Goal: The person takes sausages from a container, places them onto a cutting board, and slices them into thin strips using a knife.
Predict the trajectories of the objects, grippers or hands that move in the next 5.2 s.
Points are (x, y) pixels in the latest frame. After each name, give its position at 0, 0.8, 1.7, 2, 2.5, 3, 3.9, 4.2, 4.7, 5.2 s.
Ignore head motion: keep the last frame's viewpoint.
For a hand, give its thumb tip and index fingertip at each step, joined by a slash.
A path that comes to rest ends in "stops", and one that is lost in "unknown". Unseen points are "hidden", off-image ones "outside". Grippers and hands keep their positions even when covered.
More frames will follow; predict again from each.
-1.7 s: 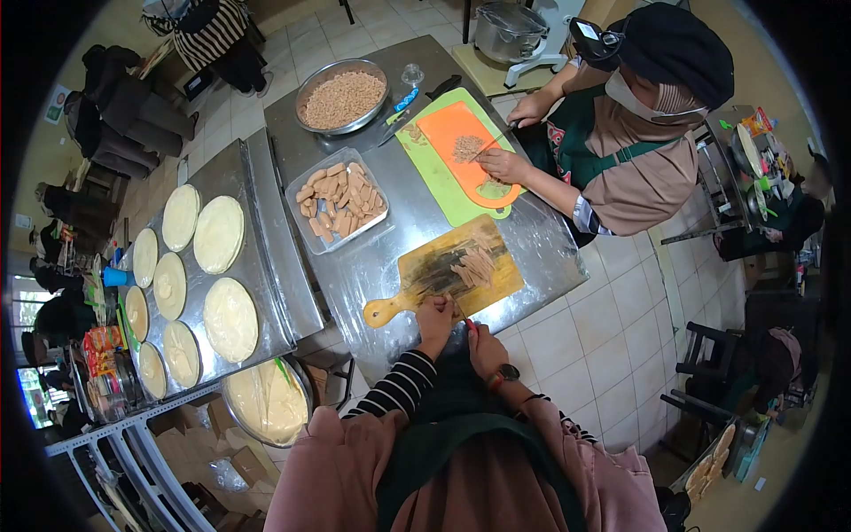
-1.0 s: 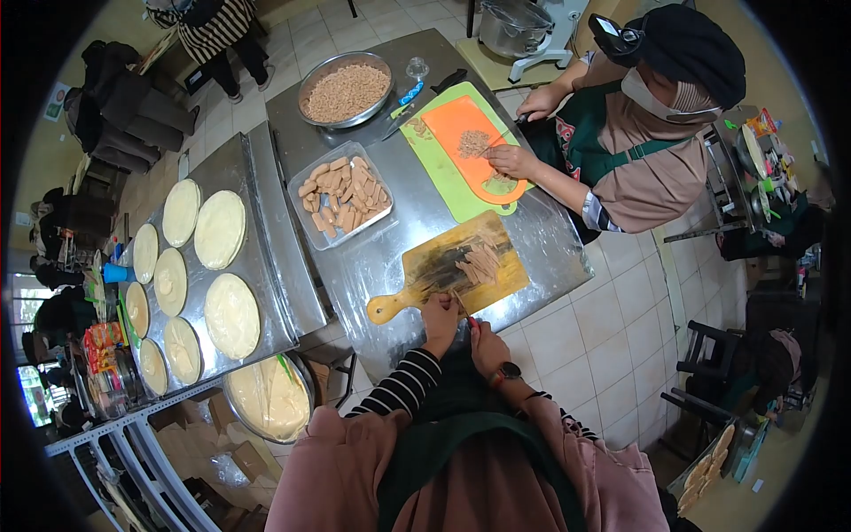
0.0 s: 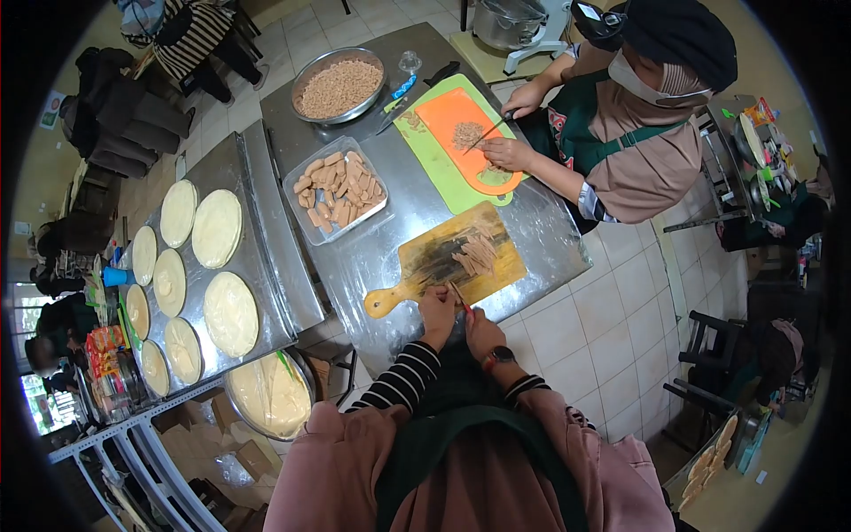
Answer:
red-handled knife: (463, 302) (463, 307) (466, 309) (466, 303) (462, 306) (462, 307) (462, 306) (461, 305) (461, 307) (481, 328)
right hand: (470, 315)/(477, 318) (472, 320)/(478, 322) (478, 323)/(484, 325) (476, 318)/(483, 321) (473, 320)/(479, 323) (470, 319)/(477, 324) (472, 319)/(478, 325) (469, 315)/(474, 321) (467, 318)/(474, 322) (492, 339)/(500, 342)

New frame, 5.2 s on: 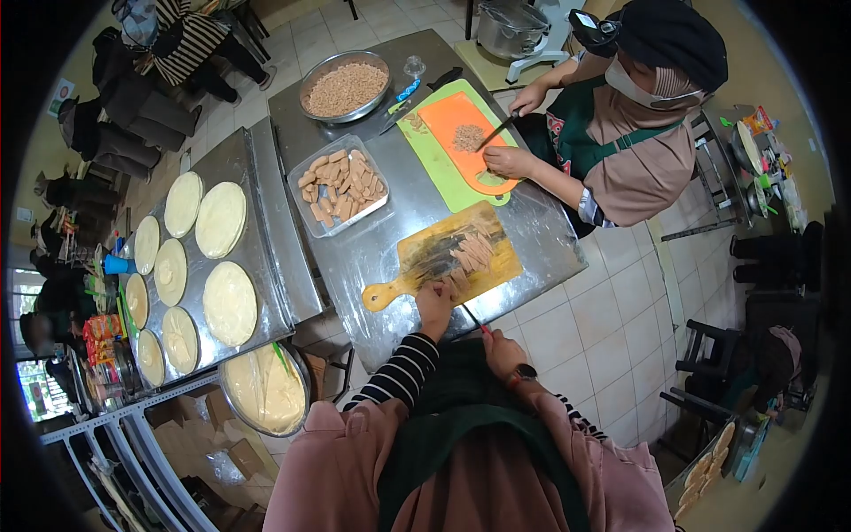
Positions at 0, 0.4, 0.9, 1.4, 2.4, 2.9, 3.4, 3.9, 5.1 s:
red-handled knife: (477, 323) (490, 316) (468, 304) (463, 306) (458, 302) (459, 303) (460, 301) (457, 298) (463, 303)
left hand: (448, 284)/(443, 289) (465, 282)/(443, 271) (446, 285)/(443, 284) (441, 289)/(438, 289) stops
right hand: (487, 335)/(495, 339) (498, 329)/(503, 335) (476, 316)/(483, 319) (472, 319)/(478, 322) (464, 312)/(470, 315) (466, 315)/(474, 317) (466, 310)/(474, 314) (464, 308)/(473, 313) (472, 314)/(480, 316)

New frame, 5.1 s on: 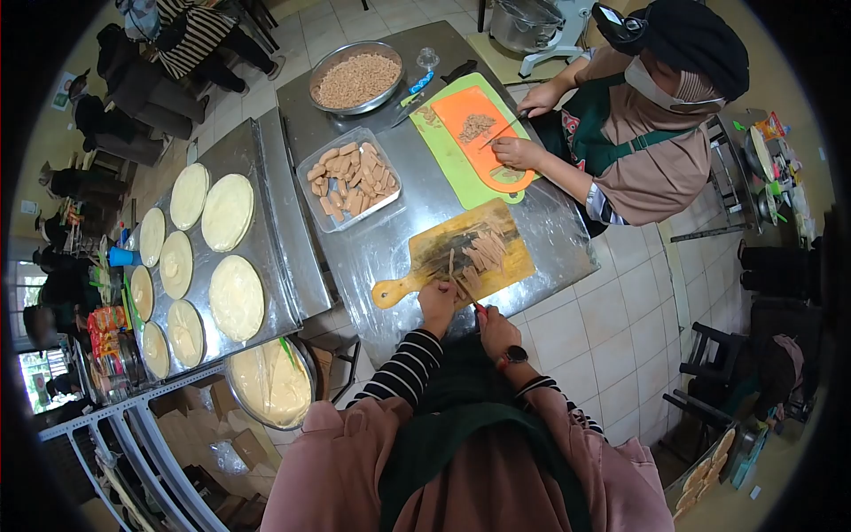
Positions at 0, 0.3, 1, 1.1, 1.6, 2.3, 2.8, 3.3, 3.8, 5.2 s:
red-handled knife: (473, 302) (468, 301) (466, 299) (466, 299) (476, 305) (467, 310) (484, 288) (469, 301) stops
left hand: (453, 286)/(451, 289) (452, 287)/(450, 290) (452, 287)/(452, 290) (451, 287)/(451, 289) (448, 284)/(445, 279) (482, 272)/(484, 269) (453, 291)/(454, 284) (453, 288)/(446, 284) stops
right hand: (483, 313)/(491, 316) (476, 312)/(485, 317) (472, 307)/(480, 312) (473, 310)/(481, 314) (486, 317)/(494, 319) (475, 318)/(483, 321) (492, 297)/(499, 303) (478, 312)/(484, 315) stops

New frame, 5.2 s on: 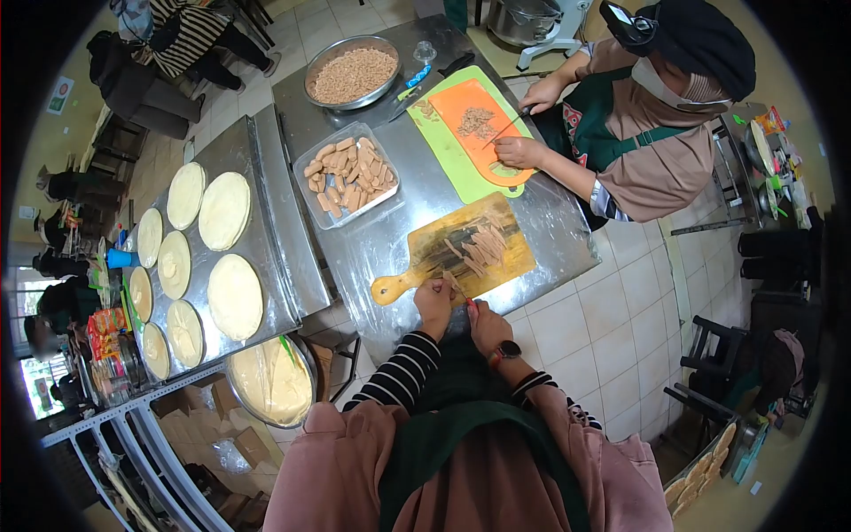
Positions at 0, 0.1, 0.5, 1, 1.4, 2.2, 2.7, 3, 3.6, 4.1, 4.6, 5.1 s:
red-handled knife: (465, 298) (464, 298) (463, 296) (469, 301) (482, 281) (489, 284) (509, 297) (512, 295) (483, 303) (474, 302) (476, 301) (474, 295)
sausage piece: hidden hidden hidden hidden hidden hidden hidden (313, 166) (441, 275) (452, 281) stops
left hand: (447, 282)/(447, 285) (446, 282)/(446, 284) (446, 281)/(446, 284) (447, 280)/(447, 285) (452, 276)/(452, 281) (473, 253)/(461, 244) (313, 173)/(309, 166) (315, 173)/(313, 168) (451, 289)/(448, 275) (458, 281)/(455, 280) stops
right hand: (473, 307)/(480, 310) (471, 307)/(479, 311) (469, 306)/(478, 310) (478, 312)/(488, 316) (486, 289)/(495, 298) (498, 298)/(514, 291) (514, 315)/(529, 310) (517, 315)/(532, 312) (490, 312)/(495, 309) (481, 312)/(484, 308) (483, 312)/(488, 310) (479, 306)/(484, 310)

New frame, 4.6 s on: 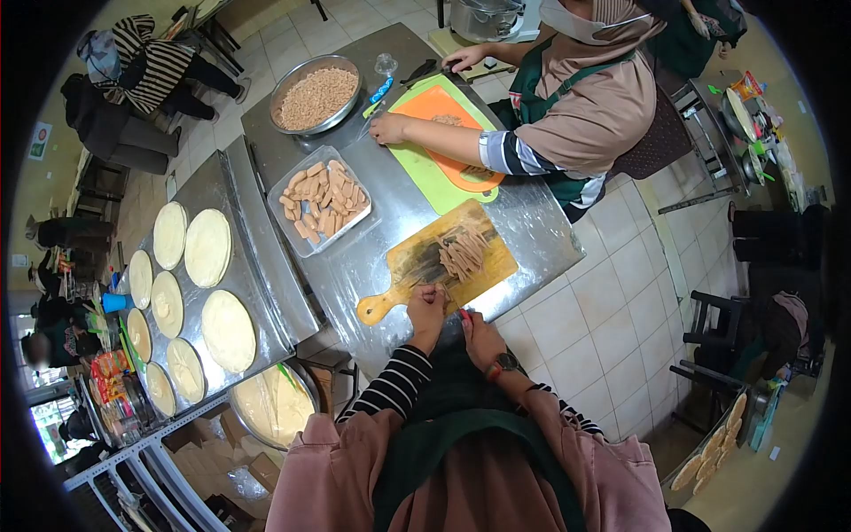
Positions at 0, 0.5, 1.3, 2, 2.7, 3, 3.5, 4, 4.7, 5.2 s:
red-handled knife: (459, 310) (456, 304) (458, 309) (455, 305) (463, 315) (457, 309) (453, 306) (452, 304) (472, 327) (473, 313)
right hand: (467, 320)/(473, 317) (462, 314)/(468, 318) (468, 321)/(475, 321) (461, 315)/(468, 319) (471, 326)/(480, 326) (467, 320)/(473, 321) (463, 318)/(470, 322) (458, 311)/(465, 317) (486, 338)/(493, 344) (483, 324)/(489, 331)

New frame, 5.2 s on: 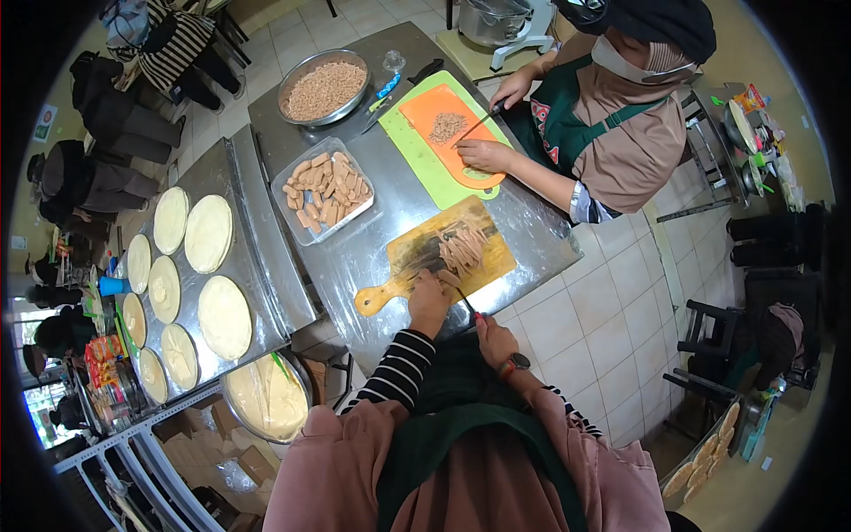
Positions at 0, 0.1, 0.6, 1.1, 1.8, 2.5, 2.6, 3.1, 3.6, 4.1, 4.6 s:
red-handled knife: (471, 309) (463, 307) (454, 304) (453, 305) (453, 301) (452, 306) (450, 303) (456, 305) (444, 313) (461, 293) (452, 302)
left hand: (448, 291)/(430, 277) (443, 296)/(424, 279) (434, 287)/(432, 290) (436, 286)/(433, 291) (435, 288)/(433, 291) (430, 288)/(430, 291) (431, 289)/(431, 292) (431, 287)/(431, 290) (450, 275)/(454, 268) (435, 284)/(437, 278) (432, 290)/(424, 283)
right hand: (481, 319)/(487, 327) (473, 317)/(480, 323) (459, 314)/(468, 316) (461, 316)/(468, 317) (459, 310)/(467, 313) (458, 313)/(467, 316) (455, 309)/(463, 313) (465, 316)/(475, 314) (452, 323)/(464, 321) (468, 301)/(478, 307) (460, 309)/(467, 314)

